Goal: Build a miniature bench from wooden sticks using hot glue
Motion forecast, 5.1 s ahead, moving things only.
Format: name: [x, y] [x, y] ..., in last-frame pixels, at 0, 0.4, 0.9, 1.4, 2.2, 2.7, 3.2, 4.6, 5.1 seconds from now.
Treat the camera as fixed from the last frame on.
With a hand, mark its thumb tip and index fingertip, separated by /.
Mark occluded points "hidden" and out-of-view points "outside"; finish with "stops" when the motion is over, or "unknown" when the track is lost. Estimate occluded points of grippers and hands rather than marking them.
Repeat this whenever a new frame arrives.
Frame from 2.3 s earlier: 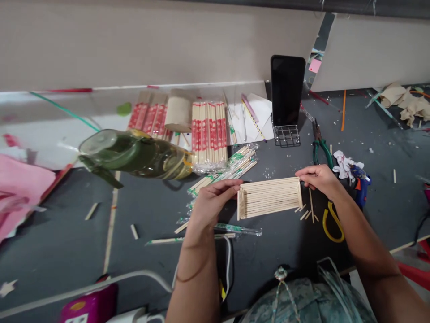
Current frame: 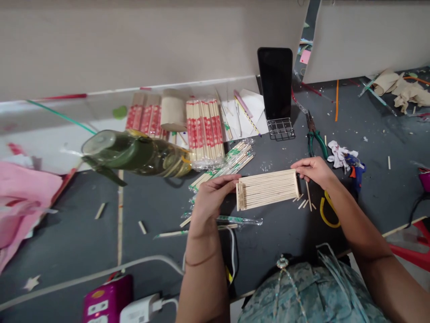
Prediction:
miniature wooden stick bench: [267, 190] [267, 190] [267, 190] [270, 191] [278, 195] [279, 199] [280, 199] [284, 199] [284, 199]
blue hot glue gun: [356, 169] [356, 169] [356, 169] [356, 169] [356, 169] [356, 169] [356, 169] [374, 161] [378, 155]
long wooden stick: [266, 174] [267, 174] [267, 175] [267, 174] [272, 179] [274, 181] [274, 185] [270, 175] [267, 172]
left hand: [242, 180]/[240, 176] [243, 182]/[241, 176] [243, 182]/[243, 177] [246, 181]/[245, 175] [252, 193]/[251, 189] [260, 198]/[261, 197] [262, 200]/[260, 201] [262, 196]/[260, 193] [259, 192]/[258, 189]
right hand: [295, 170]/[290, 169] [296, 170]/[291, 168] [297, 170]/[293, 168] [295, 172]/[293, 169] [295, 167]/[291, 166] [294, 164]/[291, 162] [302, 176]/[297, 170] [370, 174]/[371, 170] [373, 168]/[373, 161]

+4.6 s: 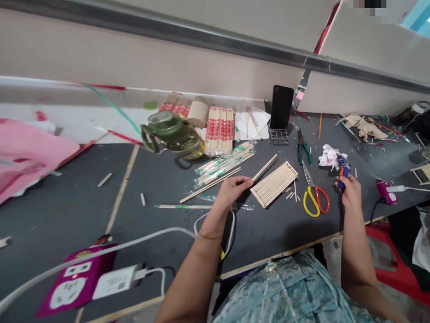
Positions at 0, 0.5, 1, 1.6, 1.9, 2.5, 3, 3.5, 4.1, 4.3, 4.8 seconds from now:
blue hot glue gun: [343, 169] [344, 161] [343, 163] [337, 155] [336, 168] [323, 174] [325, 173] [324, 173] [322, 179] [321, 183] [326, 187]
long wooden stick: [265, 170] [264, 165] [268, 165] [271, 163] [269, 165] [265, 168] [260, 173] [253, 177] [252, 170] stops
left hand: [257, 182]/[254, 183] [254, 181]/[252, 182] [256, 180]/[252, 182] [255, 179]/[251, 180] [253, 180]/[251, 181] [253, 179]/[253, 182] [253, 180]/[252, 181] [250, 184]/[251, 185] [240, 188]/[242, 187] [243, 185]/[245, 183] [242, 186]/[246, 183]
right hand: [340, 176]/[341, 175] [340, 168]/[341, 165] [337, 168]/[337, 165] [336, 155]/[332, 155] [323, 170]/[320, 171] [314, 181]/[313, 177] [315, 180]/[316, 175] [313, 181]/[315, 176] [313, 188]/[314, 182] [315, 190]/[314, 184] [323, 196]/[321, 189]

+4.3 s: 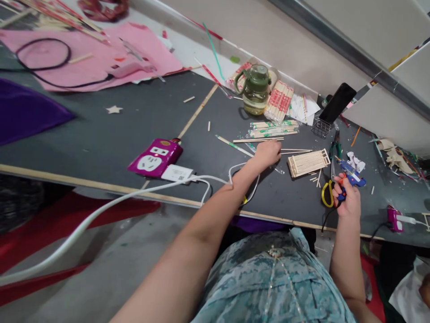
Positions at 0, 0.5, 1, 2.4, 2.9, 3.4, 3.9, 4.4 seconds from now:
blue hot glue gun: [351, 175] [354, 180] [349, 174] [335, 162] stops
long wooden stick: [296, 153] [293, 151] [309, 142] hidden hidden hidden hidden hidden
left hand: [278, 154]/[278, 154] [276, 154]/[279, 154] [291, 151]/[293, 152] [297, 165]/[294, 167] [298, 165]/[297, 167] [299, 164]/[299, 167] [298, 164]/[304, 161] [301, 162]/[303, 162]
right hand: [344, 178]/[341, 176] [349, 186]/[346, 183] [343, 178]/[339, 175] [327, 164]/[325, 163] [325, 164]/[321, 164] stops

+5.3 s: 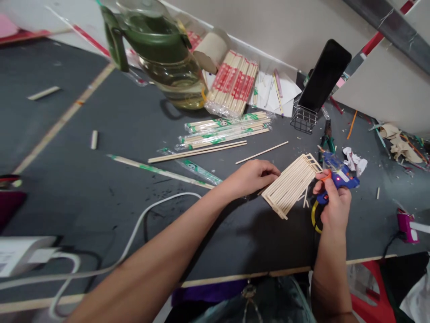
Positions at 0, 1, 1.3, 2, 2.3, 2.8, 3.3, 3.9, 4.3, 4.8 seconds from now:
miniature wooden stick bench: [290, 185] [281, 158] [272, 162] [271, 170] [233, 173] [246, 176] [256, 180] stops
blue hot glue gun: [339, 175] [341, 187] stops
long wooden stick: hidden hidden [298, 174] [279, 163] [267, 157] [280, 150] [279, 167] [276, 177] stops
left hand: [278, 177]/[281, 180] [267, 178]/[279, 167] [265, 184]/[274, 173] [262, 161]/[256, 153] [236, 165]/[246, 163] [230, 157]/[256, 155] [232, 156]/[271, 159] stops
right hand: [327, 176]/[324, 174] [340, 198]/[344, 190] [308, 189]/[307, 182] [290, 162]/[289, 168] [282, 149]/[276, 153] [287, 169]/[285, 172] [277, 176]/[278, 182] [274, 182]/[275, 187] stops

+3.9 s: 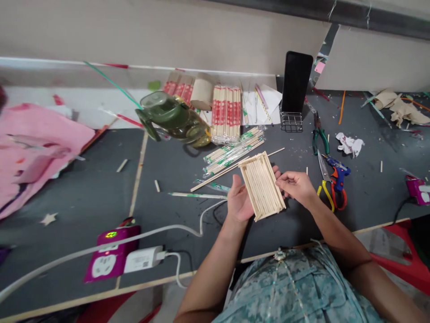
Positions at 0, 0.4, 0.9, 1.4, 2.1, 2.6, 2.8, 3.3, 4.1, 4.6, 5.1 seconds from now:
miniature wooden stick bench: [262, 186] [262, 185] [262, 184] [261, 184] [253, 182] [260, 185] [261, 185] [263, 187] stops
long wooden stick: [275, 179] [275, 179] [275, 178] [274, 179] [266, 175] [273, 178] [274, 179] [275, 179] [274, 181] stops
long wooden stick: [273, 153] [273, 153] [273, 153] [273, 153] [272, 155] [275, 162] [282, 165] stops
left hand: [237, 172]/[268, 165] [238, 171]/[268, 165] [238, 170]/[268, 164] [236, 170]/[266, 164] [226, 171]/[255, 159] [236, 172]/[264, 164] [237, 173]/[266, 165] [242, 173]/[269, 170] [247, 174]/[267, 173] [248, 173]/[271, 174] [248, 173]/[272, 175]
right hand: [273, 184]/[277, 186] [274, 183]/[277, 185] [274, 181]/[277, 185] [277, 178]/[277, 181] [285, 162]/[285, 164] [281, 178]/[281, 182] [274, 185]/[277, 189] [273, 187]/[277, 189] [270, 189]/[278, 192] [270, 187]/[281, 194] [272, 189]/[280, 198]

